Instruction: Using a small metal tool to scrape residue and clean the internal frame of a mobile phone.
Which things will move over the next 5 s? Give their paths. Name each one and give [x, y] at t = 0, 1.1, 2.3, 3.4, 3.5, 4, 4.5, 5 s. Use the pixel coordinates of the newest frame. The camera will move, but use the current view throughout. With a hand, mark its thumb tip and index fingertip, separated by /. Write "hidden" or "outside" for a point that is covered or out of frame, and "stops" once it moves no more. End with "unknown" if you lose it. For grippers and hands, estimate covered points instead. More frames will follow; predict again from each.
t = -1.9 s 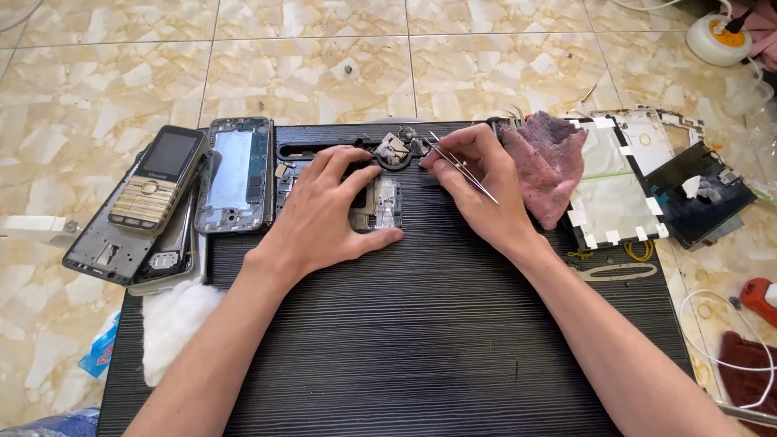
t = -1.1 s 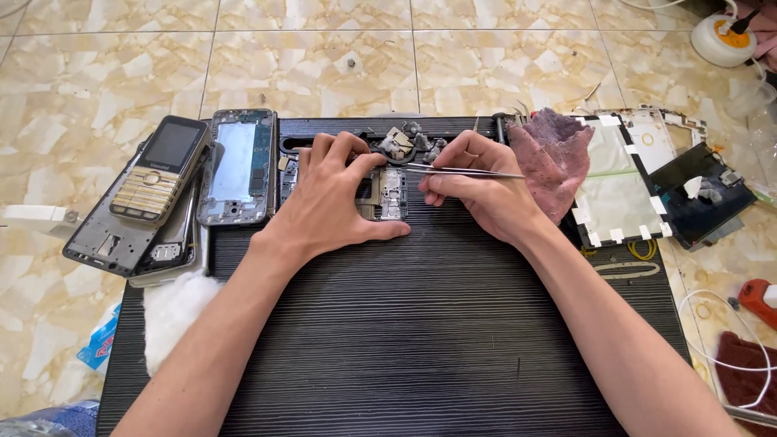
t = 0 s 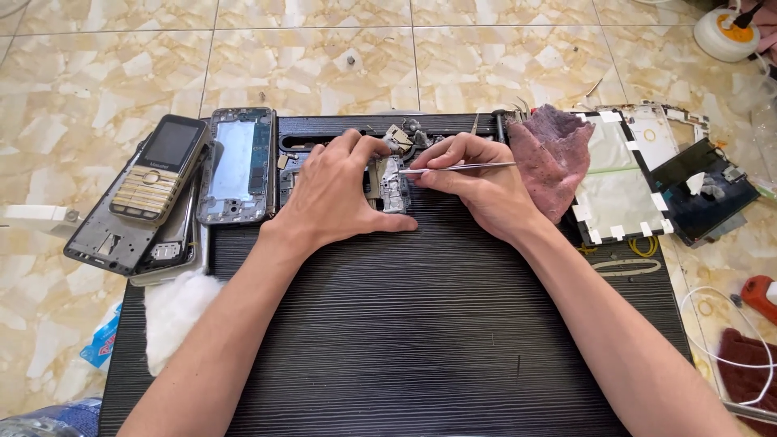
metal tweezers: [459, 168] [447, 179] [450, 163] [448, 168] [446, 166] stops
left hand: [412, 226]/[386, 154] [413, 239]/[391, 174] [421, 239]/[391, 169] [422, 239]/[391, 172] [421, 239]/[391, 171] [421, 238]/[393, 171] [417, 246]/[391, 177] [418, 247]/[396, 174]
right hand: [417, 179]/[433, 170] [406, 195]/[417, 185] [409, 178]/[418, 167] [403, 178]/[416, 166] [403, 175]/[417, 165] [403, 175]/[421, 167] [394, 196]/[406, 175] [393, 196]/[405, 175]

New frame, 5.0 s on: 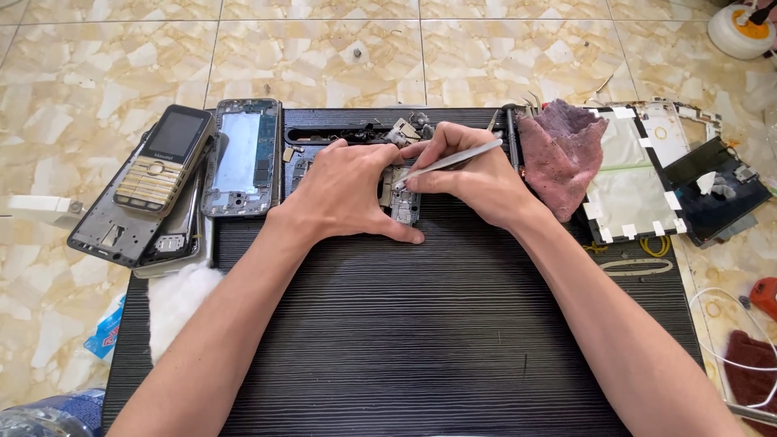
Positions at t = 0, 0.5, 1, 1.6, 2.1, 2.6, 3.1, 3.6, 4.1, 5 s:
right hand: [401, 190]/[414, 169] [403, 182]/[415, 162] [404, 176]/[418, 158] [401, 179]/[413, 161] [404, 176]/[418, 159] [402, 174]/[415, 157] [401, 178]/[415, 159] [403, 177]/[414, 161] [405, 176]/[415, 161] [403, 189]/[415, 169]

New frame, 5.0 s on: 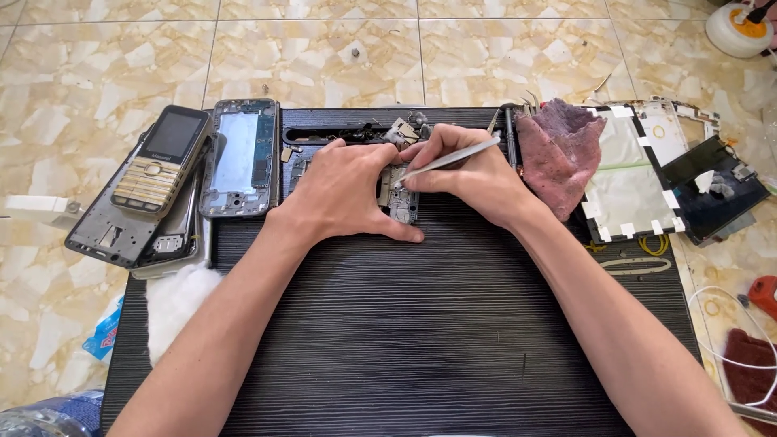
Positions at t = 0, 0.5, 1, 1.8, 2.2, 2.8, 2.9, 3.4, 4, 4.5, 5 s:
gray phone midframe with rectangular cutout: [356, 189] [356, 190] [355, 190] [357, 189] [357, 190] [356, 189] [357, 190] [356, 190] [356, 189] [356, 190] [351, 168]
metal tweezers: [449, 159] [448, 152] [447, 151] [449, 153] [450, 159] [448, 159] [449, 152] [448, 150] [451, 151] [490, 147] [432, 237]
left hand: [423, 243]/[398, 170] [423, 243]/[397, 171] [423, 242]/[395, 172] [422, 243]/[397, 171] [424, 242]/[398, 169] [423, 243]/[397, 170] [425, 242]/[398, 167] [423, 242]/[397, 169] [425, 240]/[396, 169] [413, 147]/[368, 152] [291, 105]/[350, 107]
right hand: [401, 189]/[413, 169] [398, 175]/[412, 160] [398, 170]/[413, 159] [398, 176]/[412, 163] [401, 179]/[413, 168] [400, 178]/[414, 166] [399, 172]/[414, 162] [397, 174]/[410, 163] [402, 168]/[417, 155] [452, 177]/[441, 181] [381, 230]/[379, 190]

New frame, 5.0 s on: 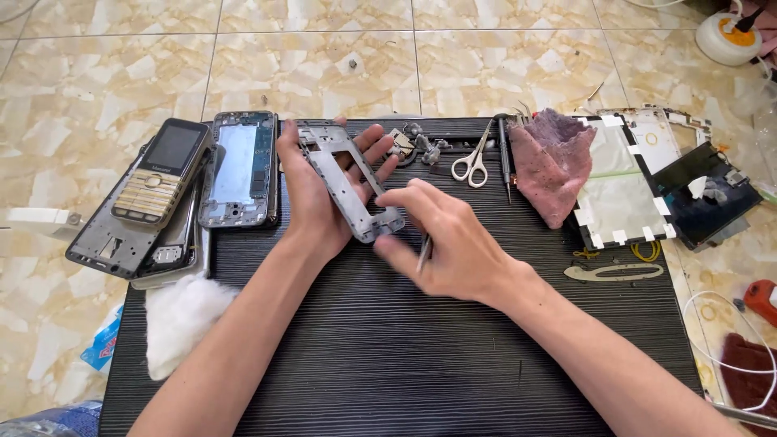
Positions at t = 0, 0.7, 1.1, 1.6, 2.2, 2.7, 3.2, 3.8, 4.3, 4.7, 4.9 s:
gray phone midframe with rectangular cutout: [347, 180] [374, 172] [349, 177] [354, 186] [361, 190] stops
metal tweezers: [426, 246] [417, 256] [425, 272] [500, 159] [469, 170] [458, 175] stops
left hand: [288, 120]/[347, 120] [268, 125]/[372, 106] [314, 88]/[362, 92] [429, 207]/[383, 130] [437, 236]/[398, 161] [438, 244]/[398, 174] [438, 244]/[399, 174] [437, 241]/[396, 172] stops
right hand: [377, 240]/[374, 202] [416, 213]/[379, 196] [395, 252]/[381, 202] [490, 122]/[459, 160] [423, 179]/[428, 161] [416, 191]/[420, 174] [416, 192]/[420, 176] [421, 184]/[426, 169] stops

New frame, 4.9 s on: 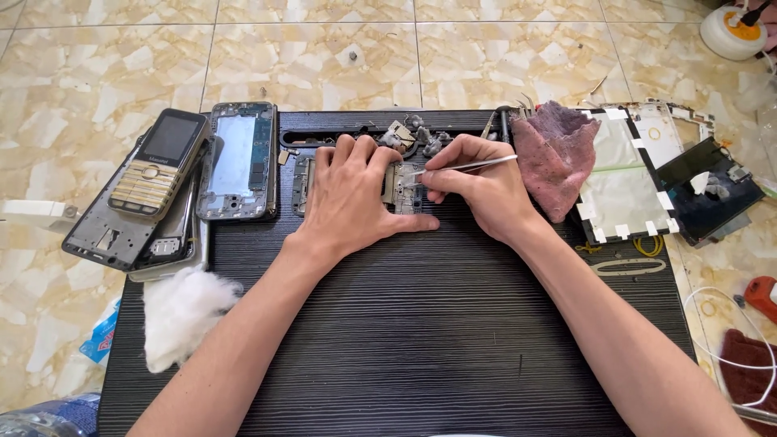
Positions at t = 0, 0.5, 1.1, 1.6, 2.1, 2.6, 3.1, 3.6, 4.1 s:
metal tweezers: [463, 166] [467, 167] [467, 163] [469, 158] [461, 161] [475, 155] [469, 157] stops
left hand: [439, 231]/[396, 165] [424, 240]/[400, 182] [415, 237]/[399, 184] [425, 227]/[399, 172] [430, 233]/[400, 168] [427, 226]/[398, 162] [429, 208]/[387, 151] [431, 202]/[387, 150] [431, 200]/[389, 144]
right hand: [421, 178]/[427, 164] [424, 188]/[428, 173] [430, 175]/[438, 163] [435, 165]/[443, 155] [423, 170]/[433, 157] [437, 159]/[446, 148] [431, 160]/[439, 150] stops

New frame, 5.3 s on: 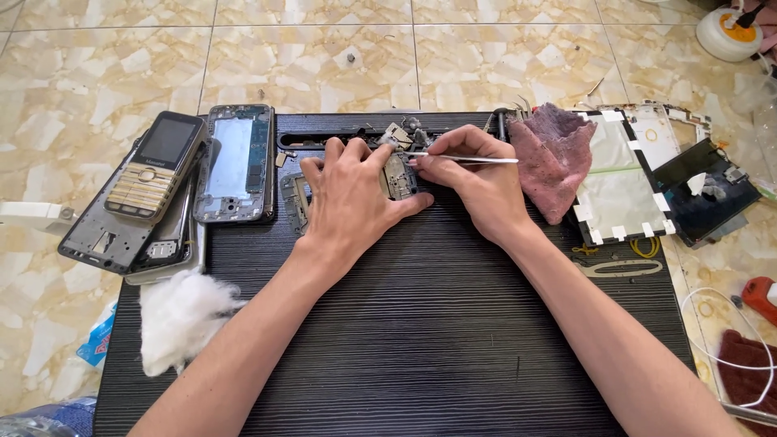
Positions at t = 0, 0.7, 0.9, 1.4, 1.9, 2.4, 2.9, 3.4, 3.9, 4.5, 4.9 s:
gray phone midframe with rectangular cutout: [347, 191] [350, 189] [349, 188] [351, 185] [367, 164] [370, 126] [350, 140] [344, 140] [342, 142] stops
metal tweezers: [460, 158] [461, 158] [464, 159] [466, 160] [473, 156] [483, 152] [470, 156] [463, 160] [464, 165] stops
left hand: [428, 200]/[393, 154] [430, 201]/[394, 153] [431, 204]/[393, 149] [424, 215]/[394, 159] [410, 188]/[391, 210] [403, 166]/[369, 170] [380, 155]/[385, 140] [365, 157]/[367, 153] [383, 166]/[365, 157] [380, 167]/[364, 156] [378, 169]/[359, 159]
right hand: [421, 161]/[430, 150] [422, 160]/[430, 150] [423, 159]/[433, 150] [423, 162]/[431, 150] [433, 153]/[443, 144] [445, 148]/[455, 142] [433, 153]/[441, 145] [424, 164]/[440, 154] [418, 164]/[436, 163] stops

